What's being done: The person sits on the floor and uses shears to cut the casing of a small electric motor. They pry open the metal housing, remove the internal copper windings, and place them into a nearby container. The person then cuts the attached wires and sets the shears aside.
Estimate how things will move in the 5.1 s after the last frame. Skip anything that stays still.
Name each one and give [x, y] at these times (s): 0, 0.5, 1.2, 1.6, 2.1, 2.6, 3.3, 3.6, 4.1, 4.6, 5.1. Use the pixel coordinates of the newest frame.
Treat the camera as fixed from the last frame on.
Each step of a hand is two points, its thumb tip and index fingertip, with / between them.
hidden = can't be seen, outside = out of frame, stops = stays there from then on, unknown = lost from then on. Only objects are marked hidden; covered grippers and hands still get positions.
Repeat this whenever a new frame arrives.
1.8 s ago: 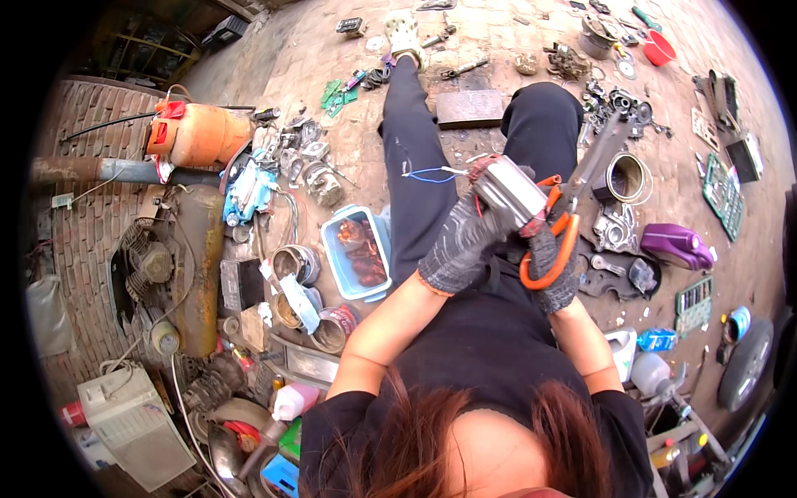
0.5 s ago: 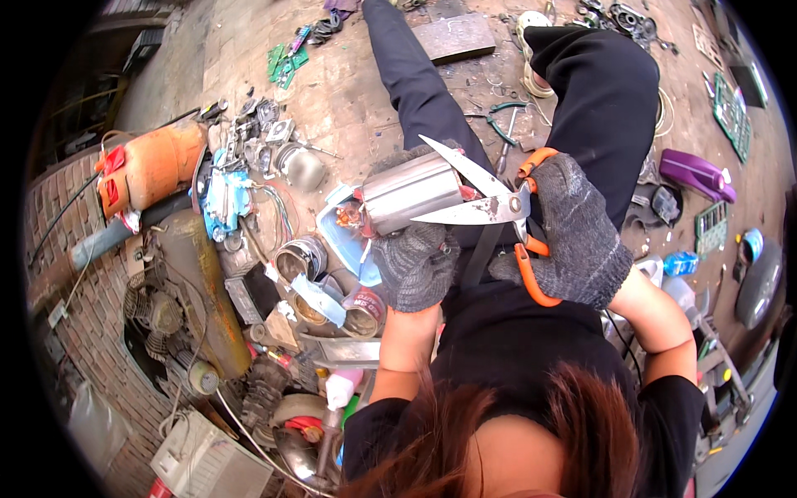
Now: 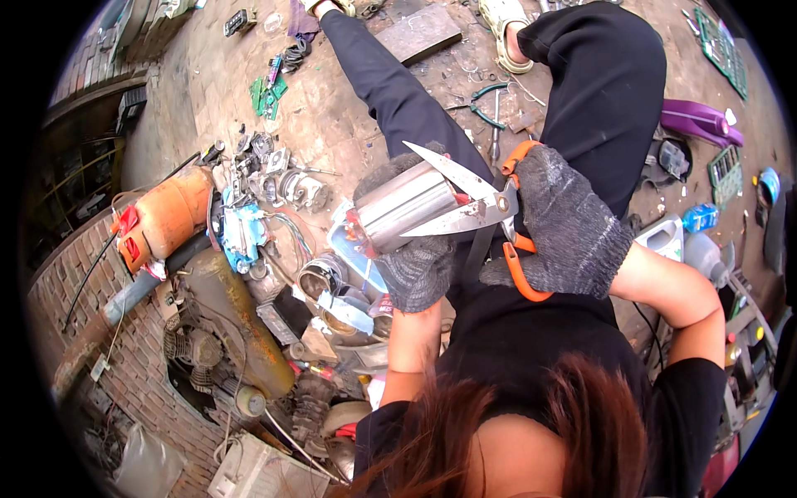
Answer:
orange-handled shears: [502, 204] [496, 210] [526, 184] [513, 190] [500, 205] [497, 187] [543, 217] [534, 221] [532, 221] [529, 222] [525, 246]
cylindrical metal motor stator with copper windings: [403, 205] [402, 201] [422, 174] [424, 180] [417, 183] [425, 186] [408, 173] [405, 172] [410, 174] [403, 171] [426, 163]
left hand: [426, 220]/[388, 175] [422, 221]/[374, 175] [433, 203]/[410, 145] [452, 206]/[409, 152] [441, 209]/[399, 162] [437, 206]/[412, 163] [409, 202]/[386, 152] [411, 204]/[381, 154] [409, 205]/[392, 144] [410, 182]/[388, 143] [375, 159]/[413, 141]
right hand: [521, 241]/[515, 173] [506, 255]/[513, 204] [529, 225]/[530, 166] [528, 232]/[535, 168] [510, 249]/[521, 201] [509, 223]/[511, 179] [553, 249]/[553, 201] [544, 256]/[548, 211] [540, 260]/[544, 209] [541, 249]/[544, 212] [533, 283]/[528, 258]

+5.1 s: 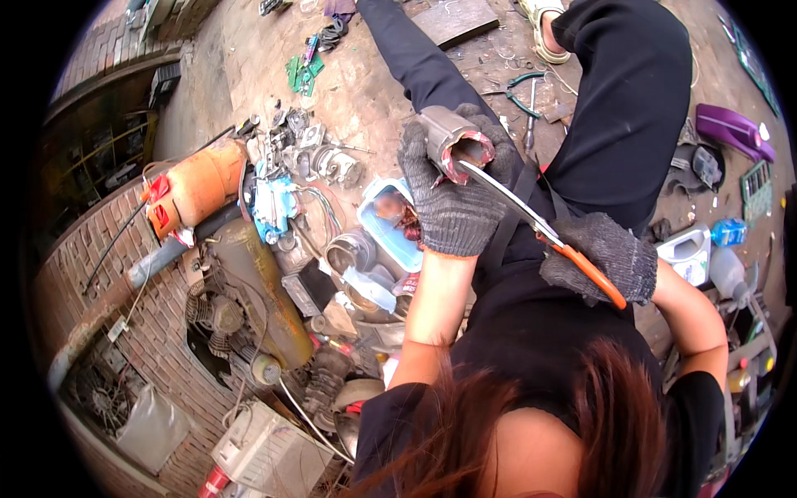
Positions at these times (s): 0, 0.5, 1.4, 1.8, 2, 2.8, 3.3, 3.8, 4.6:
orange-handled shears: [548, 233] [539, 231] [528, 210] [543, 204] [545, 203] [538, 191] [532, 181] [529, 181] [499, 169]
cylindrical metal motor stator with copper windings: [455, 142] [439, 141] [446, 140] [438, 135] [439, 133] [428, 135] [433, 130] [446, 123] [430, 128]
left hand: [404, 135]/[442, 120] [404, 135]/[435, 121] [403, 127]/[440, 126] [398, 118]/[436, 113] [396, 117]/[434, 112] [403, 119]/[433, 121] [395, 111]/[431, 118] [411, 106]/[443, 111] [401, 113]/[433, 108]
right hand: [552, 271]/[550, 246] [559, 262]/[533, 263] [561, 250]/[537, 247] [573, 252]/[552, 248] [572, 254]/[552, 246] [565, 242]/[544, 231] [542, 211]/[544, 195] [543, 213]/[552, 203] [519, 171]/[507, 213]

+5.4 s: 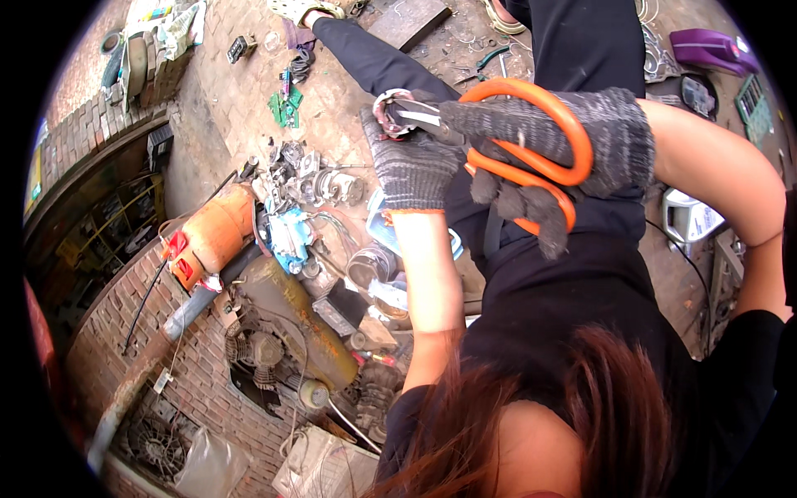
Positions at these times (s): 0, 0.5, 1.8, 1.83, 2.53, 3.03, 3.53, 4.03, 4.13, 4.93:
orange-handled shears: [458, 129] [374, 80] [387, 238] [385, 238] [383, 247] [366, 259] [373, 261] [386, 254] [386, 256] [392, 243]
cylindrical metal motor stator with copper windings: [396, 113] [395, 134] [329, 226] [329, 226] [329, 227] [336, 222] [339, 226] [341, 231] [342, 230] [347, 220]
left hand: [370, 110]/[392, 98] [354, 121]/[393, 102] [297, 244]/[317, 219] [298, 243]/[318, 219] [294, 243]/[314, 215] [300, 234]/[318, 218] [310, 241]/[322, 214] [305, 251]/[322, 223] [307, 250]/[323, 222] [323, 238]/[332, 211]
right hand: [492, 112]/[468, 161] [406, 122]/[403, 87] [394, 225]/[422, 250] [390, 222]/[419, 253] [380, 211]/[407, 268] [362, 217]/[394, 292] [383, 245]/[390, 271] [402, 247]/[402, 264] [401, 253]/[403, 264] [415, 247]/[410, 258]

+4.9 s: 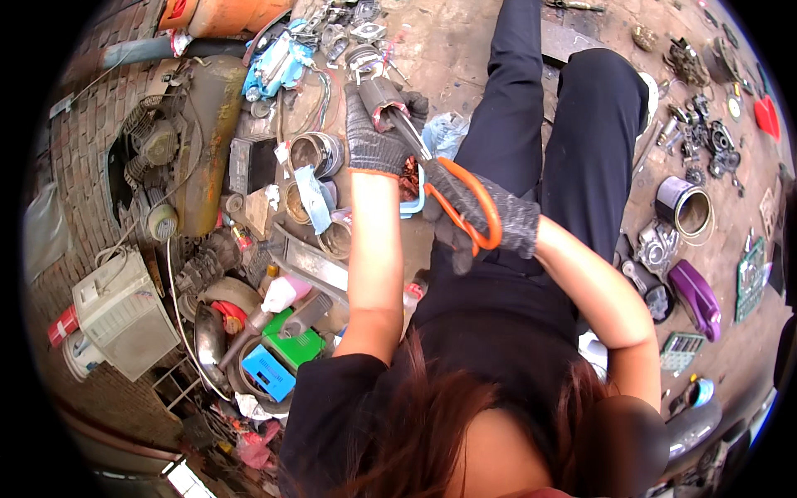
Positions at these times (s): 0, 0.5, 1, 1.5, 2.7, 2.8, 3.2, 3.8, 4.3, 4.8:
orange-handled shears: [430, 166] [438, 166] [418, 160] [441, 172] [438, 171] [436, 150] [453, 163] [452, 169] [430, 165] [430, 173]
cylindrical metal motor stator with copper windings: [382, 102] [393, 107] [384, 108] [389, 106] [398, 108] [413, 107] [401, 97] [397, 100] [382, 99] [384, 104]
left hand: [347, 93]/[380, 83] [355, 78]/[393, 88] [364, 94]/[393, 93] [348, 87]/[386, 83] [360, 75]/[405, 89] [379, 73]/[426, 90] [369, 77]/[405, 78] [354, 72]/[402, 70] [347, 77]/[382, 74] [347, 85]/[386, 79]
right hand: [450, 191]/[425, 191] [459, 171]/[445, 202] [428, 185]/[413, 187] [476, 177]/[445, 187] [464, 152]/[429, 191] [455, 143]/[422, 176] [487, 186]/[450, 178] [477, 162]/[449, 182] [449, 181]/[422, 184] [452, 186]/[429, 197]

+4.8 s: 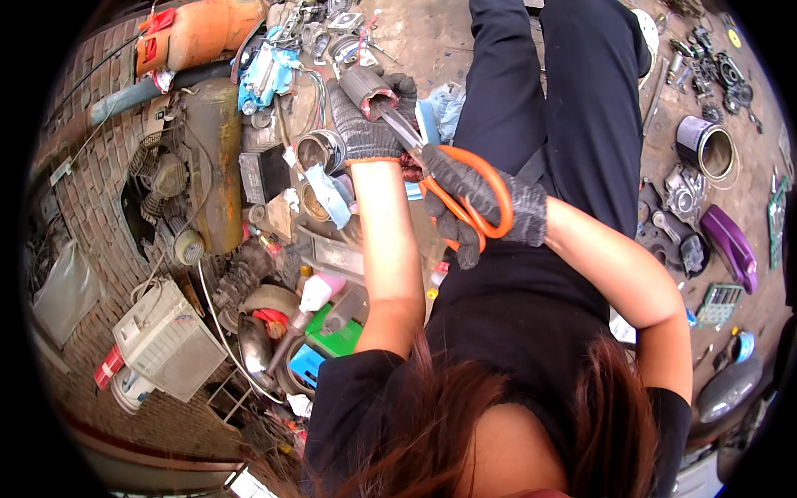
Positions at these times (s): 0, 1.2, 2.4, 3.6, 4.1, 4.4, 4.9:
orange-handled shears: [421, 154] [429, 146] [422, 142] [436, 146] [433, 141] stops
left hand: [325, 83]/[362, 67] [345, 82]/[379, 69] [324, 74]/[369, 63] [342, 70]/[377, 62] [337, 70]/[372, 69] [338, 65]/[376, 64] [338, 73]/[377, 66]
right hand: [446, 163]/[426, 178] [459, 176]/[428, 167] [444, 151]/[418, 158] [466, 168]/[441, 172] [464, 163]/[436, 175] [465, 163]/[438, 172] [453, 155]/[435, 184]

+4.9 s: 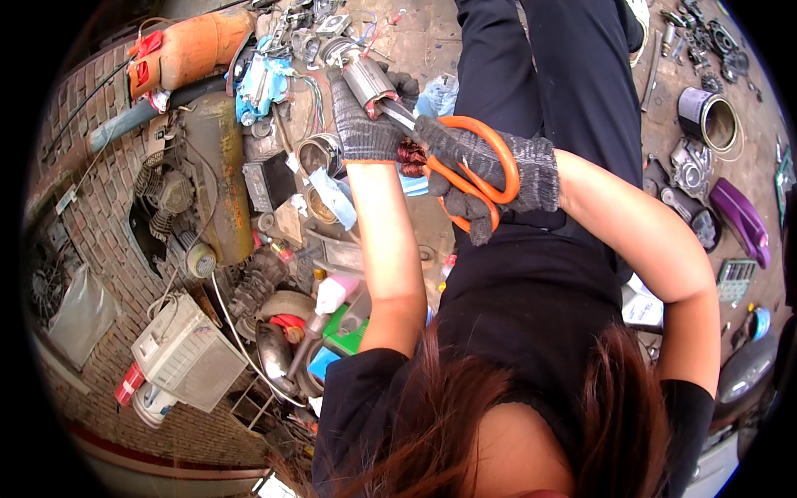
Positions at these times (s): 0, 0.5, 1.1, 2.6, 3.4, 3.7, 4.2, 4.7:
orange-handled shears: [421, 129] [410, 137] [429, 150] [439, 124] [416, 123] [414, 119] [418, 115] [432, 123]
left hand: [327, 74]/[366, 64] [324, 82]/[352, 72] [349, 92]/[374, 86] [349, 72]/[366, 71] [335, 80]/[367, 70] [329, 80]/[367, 70] [333, 78]/[361, 74] [341, 84]/[362, 82]
right hand: [447, 146]/[431, 176] [438, 155]/[417, 165] [463, 161]/[436, 170] [466, 136]/[434, 141] [453, 156]/[421, 161] [449, 140]/[419, 153] [459, 139]/[431, 154] [468, 144]/[450, 159]

